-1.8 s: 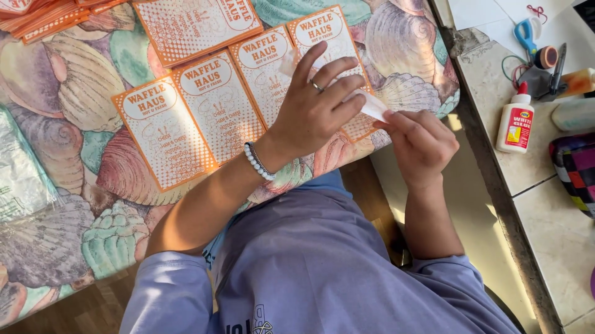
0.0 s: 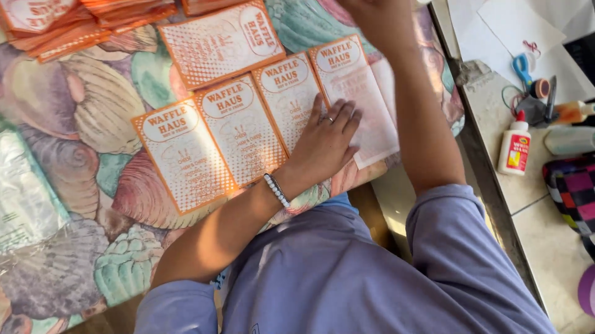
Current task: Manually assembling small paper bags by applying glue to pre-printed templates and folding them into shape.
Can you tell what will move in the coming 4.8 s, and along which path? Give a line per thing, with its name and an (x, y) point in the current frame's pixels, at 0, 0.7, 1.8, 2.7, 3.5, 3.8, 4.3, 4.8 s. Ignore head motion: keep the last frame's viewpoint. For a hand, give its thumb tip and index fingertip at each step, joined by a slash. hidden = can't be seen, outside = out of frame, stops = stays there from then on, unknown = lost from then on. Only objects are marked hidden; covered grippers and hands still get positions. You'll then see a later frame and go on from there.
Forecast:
white glue bottle with red cap: (515, 148) (515, 148) (400, 161) (410, 165) (440, 154) (412, 161) (428, 158) (459, 149)
orange-printed paper bag template: (372, 113) (387, 110) (388, 122) (394, 131) (397, 132) stops
left hand: (357, 148)/(360, 114) (359, 147)/(359, 119) (360, 160)/(357, 120) stops

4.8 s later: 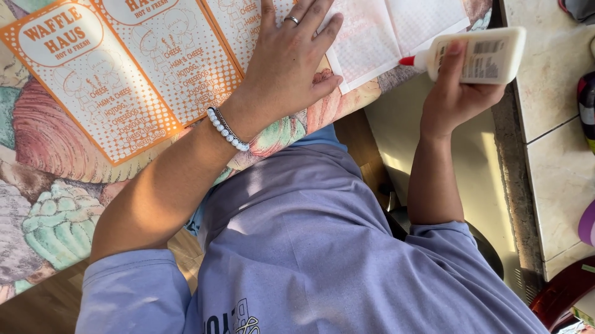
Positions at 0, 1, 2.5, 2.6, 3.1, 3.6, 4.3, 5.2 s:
white glue bottle with red cap: (472, 58) (484, 71) (365, 102) (383, 89) (369, 100) (375, 96) (438, 62) (469, 48)
orange-printed paper bag template: (392, 32) (306, 31) (316, 34) (313, 31) (313, 34) (317, 31) (323, 36) (325, 32)
left hand: (338, 78)/(337, 20) (323, 94)/(338, 70) (304, 112)/(298, 91) (304, 113)/(298, 91) (304, 112)/(296, 88) (306, 112)/(299, 88) (309, 112)/(301, 87) (311, 111)/(304, 86)
right hand: (455, 45)/(472, 49) (468, 62)/(485, 57) (336, 101)/(357, 88) (358, 92)/(377, 79) (347, 96)/(358, 99) (354, 92)/(371, 93) (416, 52)/(436, 49) (448, 37)/(475, 34)

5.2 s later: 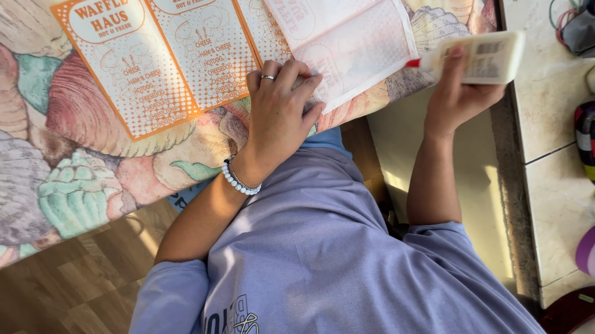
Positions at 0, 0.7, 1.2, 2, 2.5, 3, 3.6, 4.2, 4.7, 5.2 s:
white glue bottle with red cap: (474, 59) (519, 49) (564, 95) (550, 92) stops
orange-printed paper bag template: (344, 32) (341, 33) (355, 36) (379, 41) (374, 54) (379, 66) (330, 96) (314, 106) (311, 119) (275, 133)
right hand: (455, 48)/(481, 47) (520, 41)/(524, 37) (556, 96)/(581, 95) (582, 97)/outside (590, 101)/outside outside (348, 59)/outside (346, 80)/(418, 14) (339, 90)/(360, 70) (286, 109)/(299, 101)

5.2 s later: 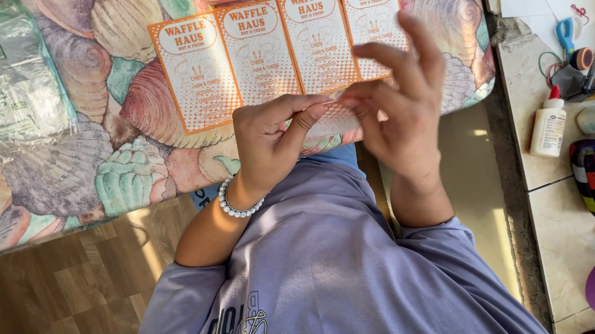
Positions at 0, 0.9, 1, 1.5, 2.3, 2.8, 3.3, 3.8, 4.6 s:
orange-printed paper bag template: (333, 117) (350, 103) (349, 107) (355, 107) (360, 109) (363, 107) (370, 103) (358, 123) (350, 120)
left hand: (320, 104)/(325, 99) (314, 77)/(314, 75) (303, 71)/(306, 73) (275, 86)/(279, 82) (279, 91)/(283, 90) (284, 89)/(289, 86) (292, 84)/(297, 82) (325, 138)/(336, 119) (314, 156)/(319, 120)
right hand: (350, 92)/(353, 94) (373, 98)/(405, 41) (393, 88)/(423, 50) (413, 81)/(462, 41) (427, 86)/(449, 68) (442, 79)/(455, 68) (445, 69)/(453, 64) (384, 83)/(382, 81) (378, 103)/(372, 83)

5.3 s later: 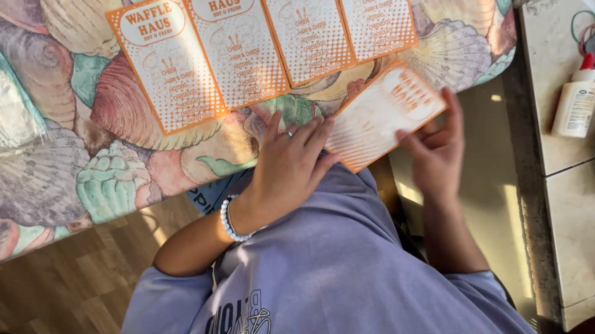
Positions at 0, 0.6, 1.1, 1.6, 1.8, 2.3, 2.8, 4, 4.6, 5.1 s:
white glue bottle with red cap: (575, 105) (575, 105) (575, 105) (575, 105) (575, 105) (576, 100) outside (422, 87) (415, 90) (413, 93)
orange-printed paper bag template: (381, 117) (457, 31) (485, 28) stops
orange-printed paper bag template: (379, 20) (379, 20) (393, 10) (437, 31) (414, 32) (419, 30) (410, 29) (413, 33) (412, 39) (412, 41)
left hand: (343, 157)/(334, 121) (367, 46)/(369, 61) (394, 61)/(383, 69) (407, 23)/outside (374, 57)/(395, 21) (371, 71)/(395, 41) (367, 72)/(400, 48) (358, 96)/(404, 56) stops
right hand: (398, 134)/(445, 90) (482, 5)/(500, 12) (427, 30)/(442, 4) (453, 40)/outside (480, 44)/outside (549, 108)/outside outside (401, 82)/(426, 88) (396, 85)/(424, 89) (395, 89)/(425, 93)

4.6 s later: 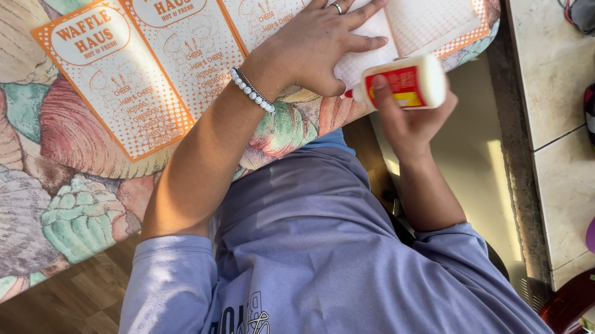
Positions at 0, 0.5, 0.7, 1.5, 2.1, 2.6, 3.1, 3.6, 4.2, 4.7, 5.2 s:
white glue bottle with red cap: (402, 84) (400, 87) (430, 72) (444, 70) (473, 56) (539, 93) (541, 91) (466, 76) (377, 101) (378, 94) (386, 85)
orange-printed paper bag template: (395, 30) (395, 33) (395, 31) (396, 34) (398, 35) (372, 26) (340, 16) (321, 30) (338, 43) (344, 41) (345, 45)
right hand: (380, 78)/(410, 79) (379, 82)/(412, 83) (410, 66)/(451, 72) (425, 62)/(463, 72) (454, 46)/(478, 49) (542, 81)/(528, 83) (540, 73)/(533, 77) (453, 57)/(457, 57) (358, 92)/(372, 90) (362, 83)/(378, 77) (373, 78)/(405, 77)

